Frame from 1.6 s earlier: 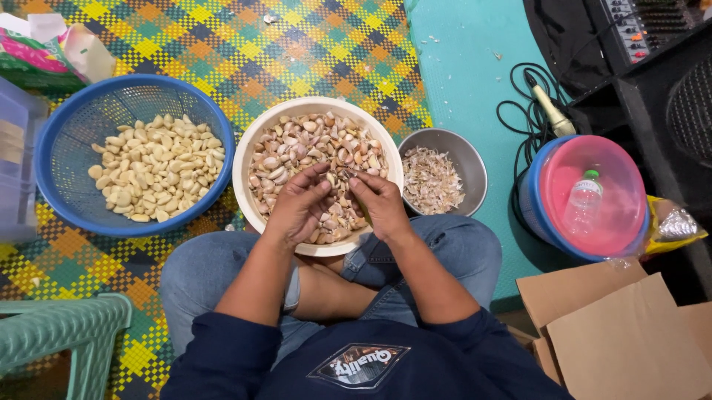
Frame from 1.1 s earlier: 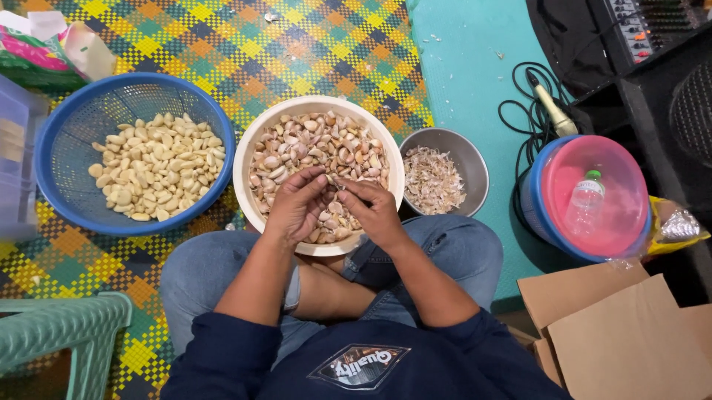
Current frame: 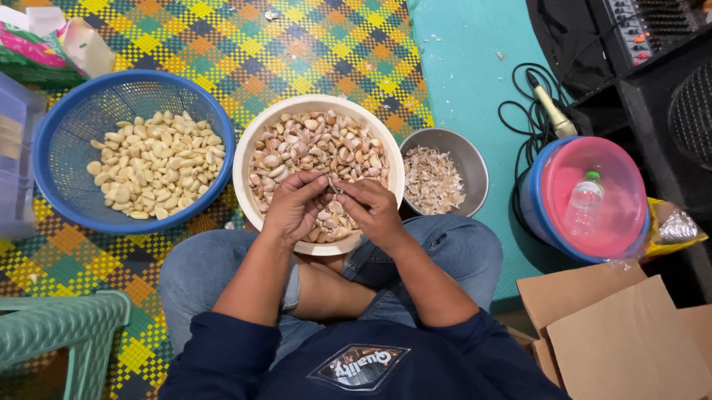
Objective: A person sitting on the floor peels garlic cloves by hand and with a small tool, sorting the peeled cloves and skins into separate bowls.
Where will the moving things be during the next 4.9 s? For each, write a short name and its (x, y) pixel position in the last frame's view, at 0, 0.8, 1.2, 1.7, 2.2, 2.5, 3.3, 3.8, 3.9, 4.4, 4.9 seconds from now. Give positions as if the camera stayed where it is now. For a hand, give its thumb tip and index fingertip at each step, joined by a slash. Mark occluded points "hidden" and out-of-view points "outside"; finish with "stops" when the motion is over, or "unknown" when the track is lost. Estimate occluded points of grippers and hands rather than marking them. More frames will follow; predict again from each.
small metal peeling blade: (337, 187) (339, 186) (339, 185) (357, 171) (340, 183) (340, 183) (341, 184) (353, 175) (349, 181) (342, 183) hidden
left hand: (321, 182)/(319, 177) (323, 183)/(319, 177) (325, 185)/(322, 177) (327, 187)/(325, 178) (322, 182)/(319, 172) (324, 183)/(320, 173) (326, 184)/(322, 174) (333, 189)/(330, 171) (333, 190)/(330, 170) (327, 184)/(326, 172) (325, 182)/(324, 172)
right hand: (339, 197)/(337, 182) (340, 196)/(338, 184) (342, 195)/(339, 184) (357, 181)/(354, 172) (339, 196)/(339, 179) (341, 194)/(339, 178) (340, 192)/(339, 180) (352, 185)/(351, 174) (348, 188)/(348, 176) (341, 196)/(341, 178) (338, 200)/(337, 180)

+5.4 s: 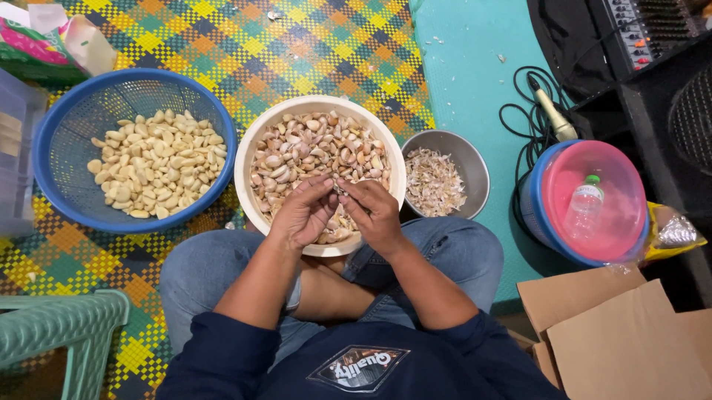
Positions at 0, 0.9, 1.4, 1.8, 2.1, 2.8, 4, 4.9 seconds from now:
small metal peeling blade: hidden (357, 175) (347, 183) stops
left hand: (327, 184)/(326, 178) (330, 188)/(332, 175) (333, 189)/(330, 174) (335, 190)/(330, 180) (335, 189)/(330, 179) (336, 186)/(332, 176) (342, 193)/(335, 180) (333, 195)/(330, 182)
right hand: (342, 197)/(340, 180) (355, 186)/(355, 174) (343, 197)/(344, 177) (343, 197)/(343, 178) (344, 195)/(343, 178) (350, 187)/(347, 176) stops

